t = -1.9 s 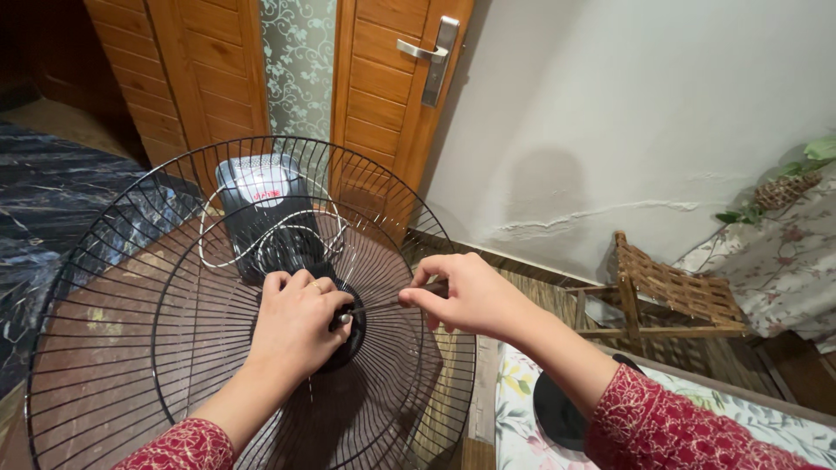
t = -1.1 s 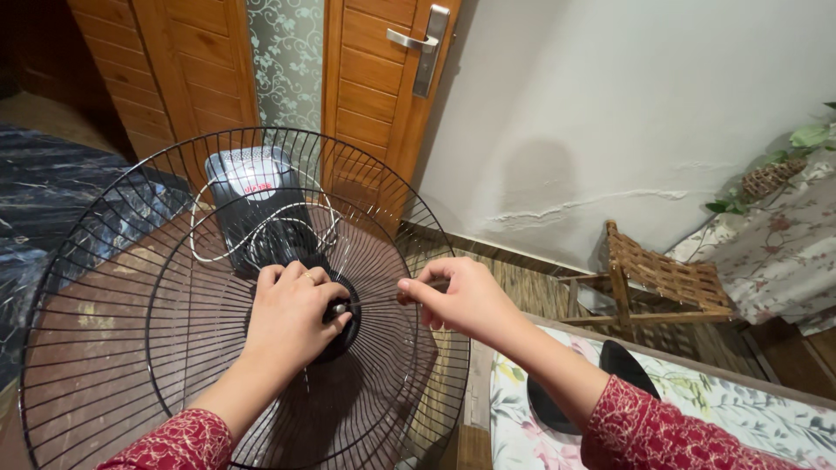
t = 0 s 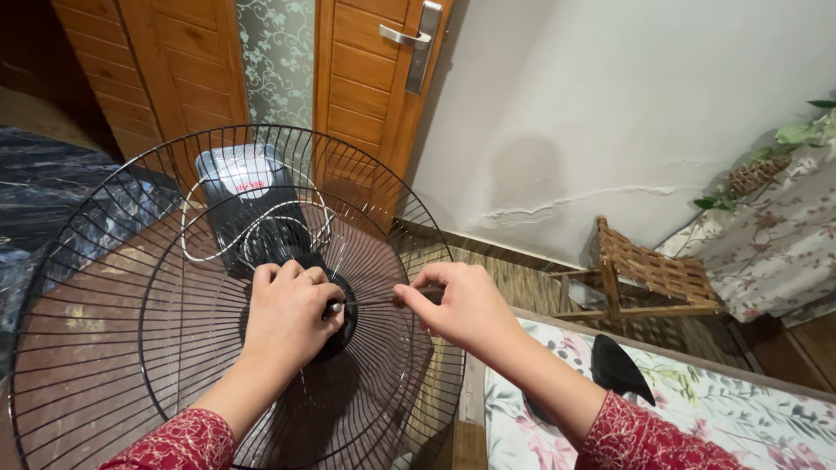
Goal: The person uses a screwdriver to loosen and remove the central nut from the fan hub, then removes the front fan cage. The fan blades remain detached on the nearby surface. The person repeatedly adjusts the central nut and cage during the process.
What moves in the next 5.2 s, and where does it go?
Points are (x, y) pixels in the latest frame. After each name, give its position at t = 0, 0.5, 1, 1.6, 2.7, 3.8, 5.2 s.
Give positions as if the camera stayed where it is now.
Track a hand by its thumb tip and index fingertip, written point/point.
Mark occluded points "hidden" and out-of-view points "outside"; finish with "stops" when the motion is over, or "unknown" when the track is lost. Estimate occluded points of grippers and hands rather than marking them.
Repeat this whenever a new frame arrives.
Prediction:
brown-handled screwdriver: (401, 298) (399, 297) (399, 295) (400, 294) (398, 294) (399, 290) (419, 321)
right hand: (397, 293)/(414, 303) (396, 291)/(411, 304) (393, 295)/(412, 299) (397, 305)/(410, 294) (394, 304)/(415, 295) (394, 295)/(416, 297) (430, 310)/(413, 338)

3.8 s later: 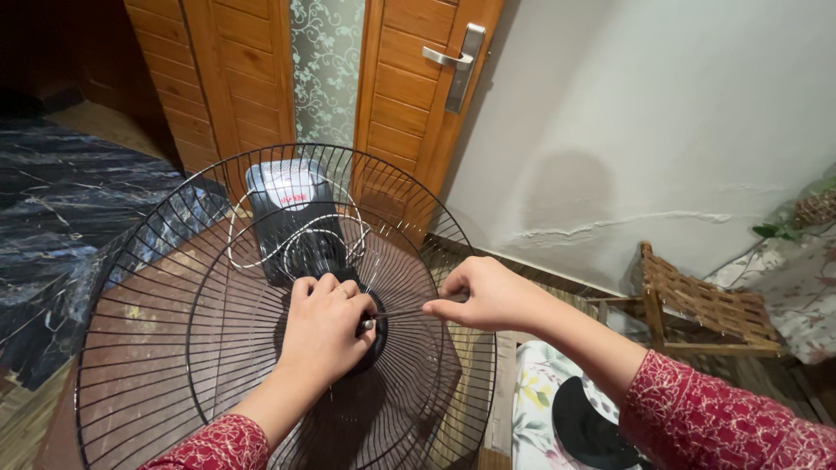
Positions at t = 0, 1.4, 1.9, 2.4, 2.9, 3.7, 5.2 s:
brown-handled screwdriver: (431, 307) (450, 339) (484, 347) (437, 316) (399, 305) (397, 318) (405, 313)
left hand: (371, 330)/(366, 316) (371, 328)/(370, 315) (370, 335)/(377, 310) (263, 325)/(262, 276) (202, 324)/(195, 269) (214, 329)/(181, 254) (198, 337)/(167, 267)
right hand: (426, 311)/(448, 315) (461, 328)/(442, 355) (499, 335)/(471, 354) (402, 333)/(404, 321) (382, 319)/(380, 311) stops

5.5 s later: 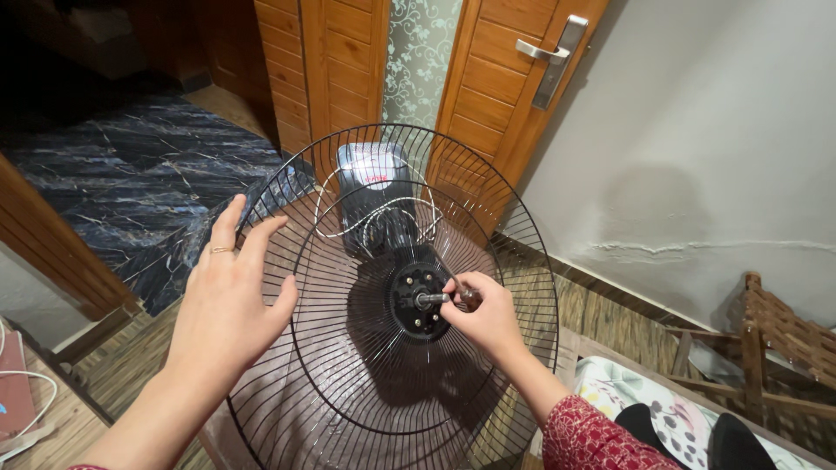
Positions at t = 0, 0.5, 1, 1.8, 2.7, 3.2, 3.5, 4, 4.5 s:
brown-handled screwdriver: (460, 287) (477, 305) outside outside outside stops
left hand: (292, 279)/(276, 217) (309, 282)/(282, 209) (482, 342)/(482, 266) outside/(653, 422) outside outside/(533, 461) outside/(555, 452) outside/(591, 466) outside/(605, 450)
right hand: (447, 303)/(450, 295) (469, 313)/(474, 298) outside outside outside outside outside outside outside

